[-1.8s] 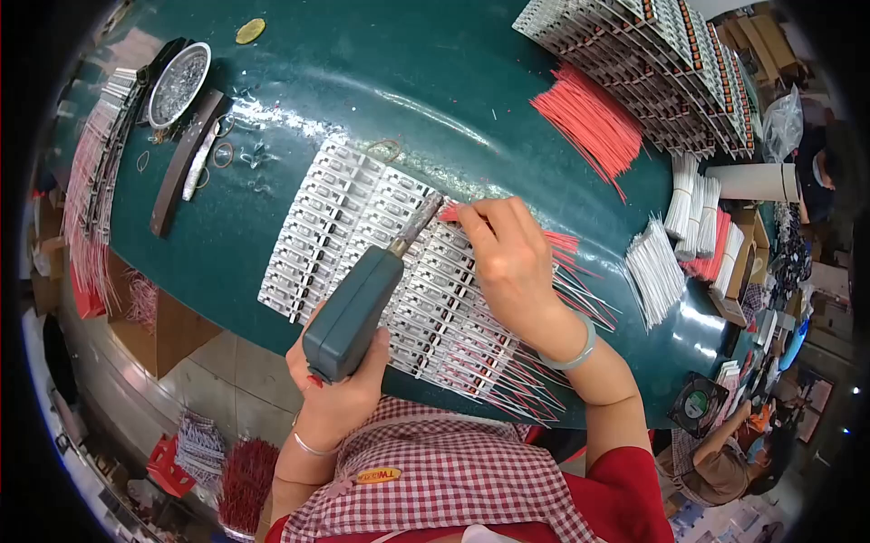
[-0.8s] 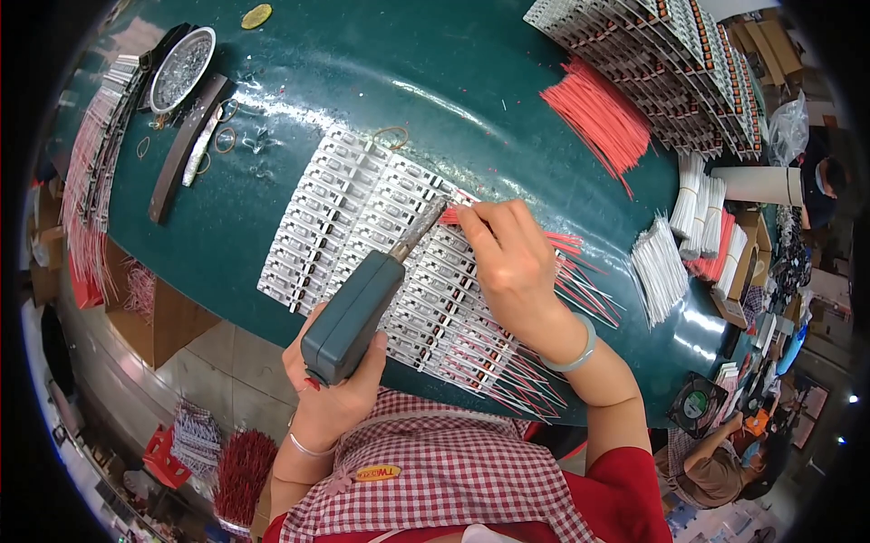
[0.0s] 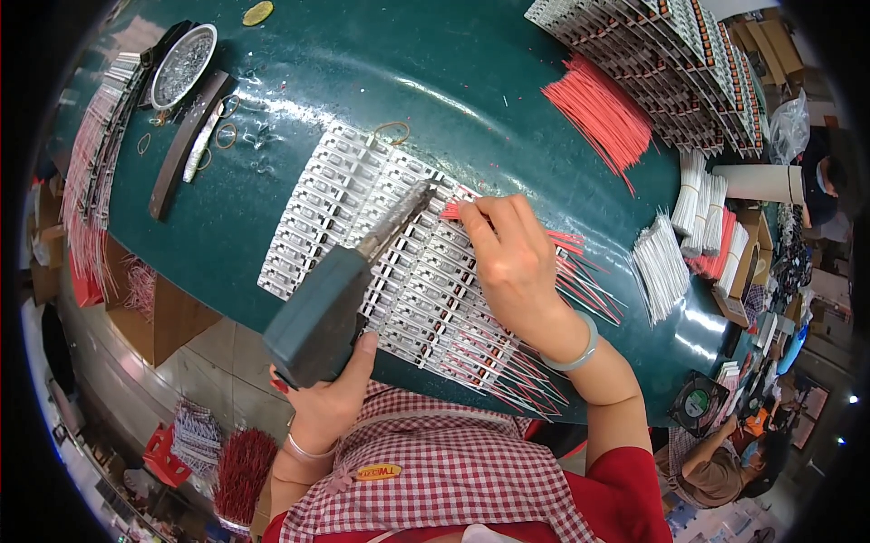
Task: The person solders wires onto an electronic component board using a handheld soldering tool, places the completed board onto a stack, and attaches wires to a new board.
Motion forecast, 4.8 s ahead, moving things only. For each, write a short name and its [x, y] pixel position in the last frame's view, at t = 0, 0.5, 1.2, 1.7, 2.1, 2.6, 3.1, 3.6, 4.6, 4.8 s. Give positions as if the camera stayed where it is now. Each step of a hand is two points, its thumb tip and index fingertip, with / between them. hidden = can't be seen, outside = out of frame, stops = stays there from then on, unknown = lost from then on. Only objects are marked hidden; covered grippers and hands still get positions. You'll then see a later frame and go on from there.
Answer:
dark green soldering gun: [328, 305] [335, 321] [353, 320] [349, 321] [309, 309] [241, 261] [266, 294] [327, 323] [345, 324] [353, 320]
small bunch of red wires: [453, 212] [445, 222] [444, 225] [446, 225] [622, 186] [528, 136] [525, 230] [438, 232] [448, 226] [448, 226]
left hand: [366, 341]/[342, 307] [367, 347]/[344, 313] [376, 345]/[362, 327] [373, 343]/[357, 322] [344, 333]/[327, 312] [289, 299]/[281, 292] [313, 324]/[293, 291] [360, 345]/[337, 321] [371, 344]/[357, 327] [373, 343]/[363, 326]
right hand: [476, 237]/[470, 207] [474, 248]/[463, 214] [473, 246]/[460, 217] [477, 248]/[468, 219] [530, 199]/[533, 193] [469, 179]/[474, 161] [438, 235]/[444, 221] [464, 258]/[454, 228] [473, 254]/[465, 222] [473, 254]/[465, 222]

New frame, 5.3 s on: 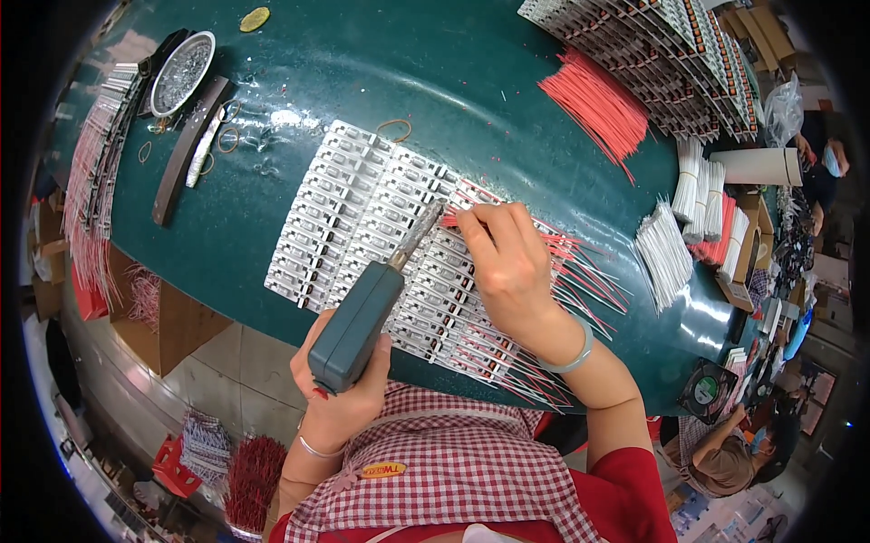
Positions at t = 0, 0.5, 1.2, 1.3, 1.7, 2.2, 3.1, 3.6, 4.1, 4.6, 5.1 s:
dark green soldering gun: [360, 320] [348, 332] [363, 333] [362, 333] [340, 342] [352, 346] [340, 355] [347, 358] [355, 357] stops
small bunch of red wires: [451, 220] [452, 225] [446, 230] [446, 230] [445, 229] [441, 240] [441, 241] [435, 252] stops
left hand: [379, 341]/[369, 321] [376, 348]/[358, 326] [377, 351]/[367, 333] [377, 350]/[367, 334] [370, 357]/[351, 337] [373, 365]/[362, 344] [372, 369]/[352, 348] [370, 375]/[356, 354] stops
right hand: [479, 243]/[465, 210] [474, 247]/[471, 218] [468, 253]/[463, 223] [466, 252]/[462, 223] [466, 249]/[463, 225] [465, 266]/[457, 235] [465, 266]/[457, 237] [463, 278]/[451, 248] stops

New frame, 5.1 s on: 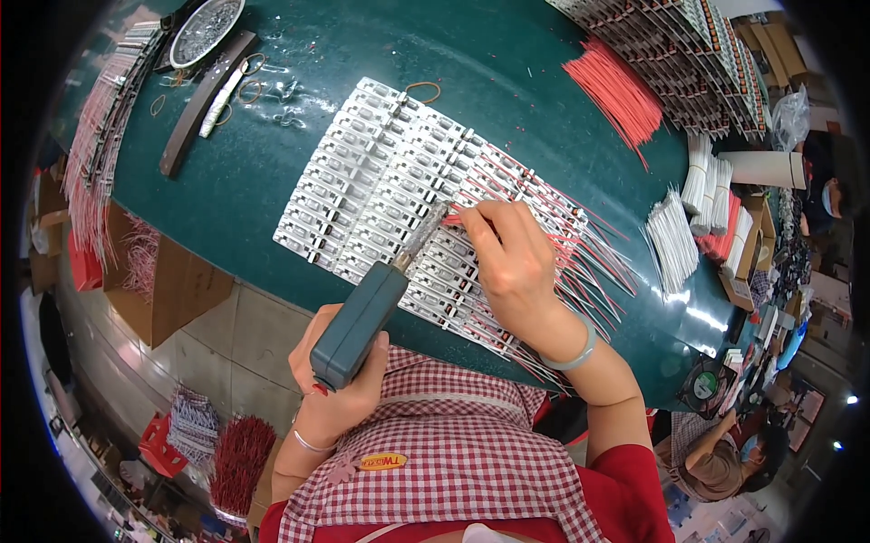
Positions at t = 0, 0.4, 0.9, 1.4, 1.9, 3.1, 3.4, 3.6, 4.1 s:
dark green soldering gun: [363, 319] [350, 322] [359, 319] [342, 320] [322, 321] [343, 339] [343, 342] [348, 343] [355, 342]
small bunch of red wires: [454, 219] [455, 220] [454, 220] [454, 219] [453, 219] [448, 229] [445, 239] stops
left hand: [378, 336]/[368, 320] [374, 339]/[363, 318] [377, 338]/[366, 319] [370, 342]/[356, 315] [363, 346]/[337, 308] [369, 351]/[358, 334] [368, 356]/[358, 335] [368, 358]/[360, 338] [368, 360]/[360, 343]
right hand: [479, 241]/[472, 212] [480, 241]/[473, 212] [479, 237]/[472, 211] [475, 238]/[473, 212] [477, 236]/[474, 212] [471, 250]/[466, 225] [471, 262]/[465, 234] stops

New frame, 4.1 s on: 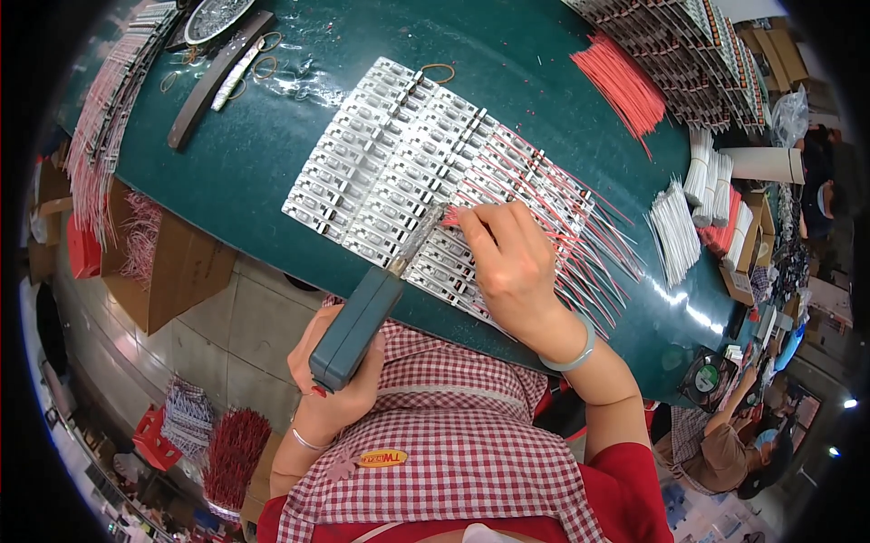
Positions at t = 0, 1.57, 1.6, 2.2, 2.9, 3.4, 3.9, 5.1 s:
dark green soldering gun: [360, 320] [353, 330] [353, 330] [342, 339] [349, 341] [339, 347] [337, 350] [335, 354]
small bunch of red wires: [451, 217] [445, 229] [444, 229] [442, 237] [438, 240] [436, 241] [430, 252] [428, 249]
left hand: [373, 339]/[365, 321] [367, 348]/[358, 329] [367, 349]/[357, 329] [363, 355]/[353, 335] [362, 355]/[353, 337] [358, 361]/[348, 345] [356, 365]/[345, 348] [353, 370]/[345, 353]
right hand: [476, 240]/[470, 211] [468, 253]/[461, 222] [468, 253]/[461, 222] [466, 258]/[459, 227] [456, 259]/[454, 235] [456, 259]/[453, 235] [458, 274]/[448, 247] [451, 268]/[447, 246]

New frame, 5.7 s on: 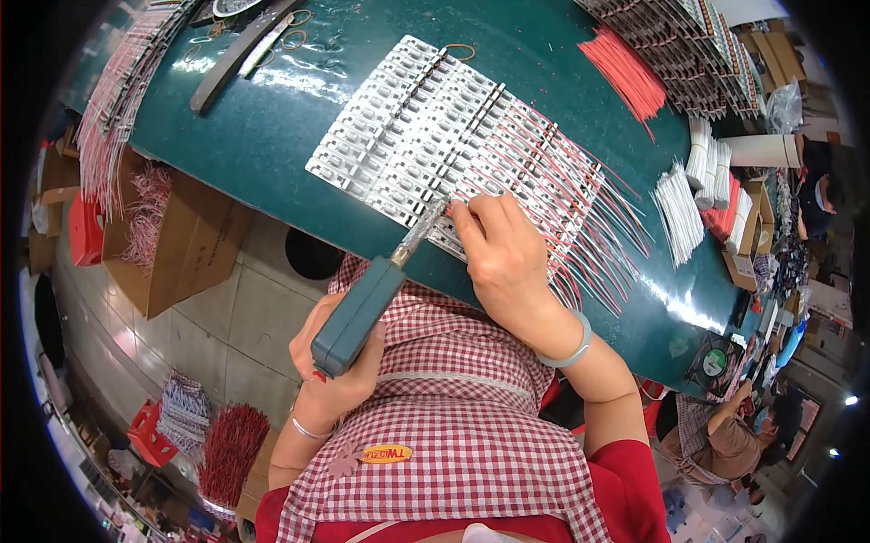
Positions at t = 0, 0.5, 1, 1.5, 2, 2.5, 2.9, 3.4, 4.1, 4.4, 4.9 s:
dark green soldering gun: [363, 311] [330, 315] [365, 308] [268, 285] [321, 322] [355, 326] [342, 334] [338, 339] [353, 337] [315, 343] [314, 223]
small bunch of red wires: [450, 210] [446, 210] [449, 212] [447, 212] [442, 225] [442, 223] [440, 223] [442, 229] [437, 235] [436, 236] [482, 113]
left hand: [374, 326]/[366, 308] [367, 337]/[348, 313] [376, 325]/[370, 312] [288, 332]/[310, 291] [358, 353]/[339, 318] [376, 348]/[365, 333] [370, 350]/[358, 336] [369, 358]/[357, 345] [370, 360]/[361, 343] [355, 363]/[346, 340] [353, 257]/[334, 214]
right hand: [471, 233]/[457, 204] [473, 232]/[460, 204] [470, 232]/[459, 205] [467, 231]/[467, 211] [472, 244]/[456, 222] [464, 248]/[456, 220] [466, 248]/[452, 220] [464, 254]/[459, 226] [459, 258]/[453, 233] [465, 257]/[450, 230] [508, 145]/[494, 117]

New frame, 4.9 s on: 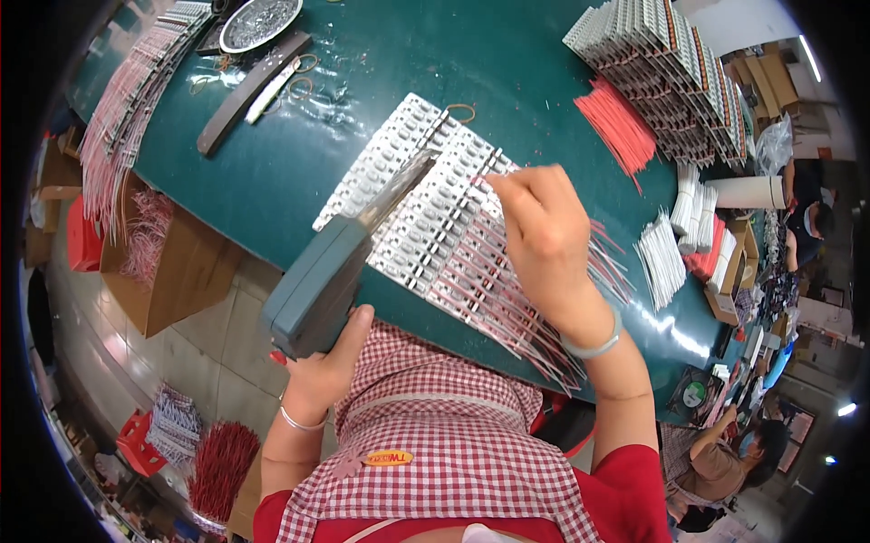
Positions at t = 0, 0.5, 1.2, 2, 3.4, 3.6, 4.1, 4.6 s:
dark green soldering gun: [324, 278] [362, 209] [377, 209] [367, 222] [361, 237] [365, 239] [340, 244] [297, 215]
small bunch of red wires: [481, 181] [465, 141] [465, 142] [463, 145] [460, 153] [460, 155] [464, 151] hidden
left hand: [359, 311]/[342, 271] [387, 240]/[374, 215] [401, 243]/[390, 233] [389, 256]/[380, 240] [384, 267]/[373, 248] [385, 269]/[375, 251] [365, 277]/[354, 247] [330, 241]/[313, 216]
right hand: [503, 211]/[493, 186] [487, 162]/[479, 138] [485, 163]/[479, 138] [479, 166]/[475, 148] [474, 176]/[469, 153] [474, 179]/[469, 156] [474, 179]/[473, 158] [588, 142]/[595, 131]

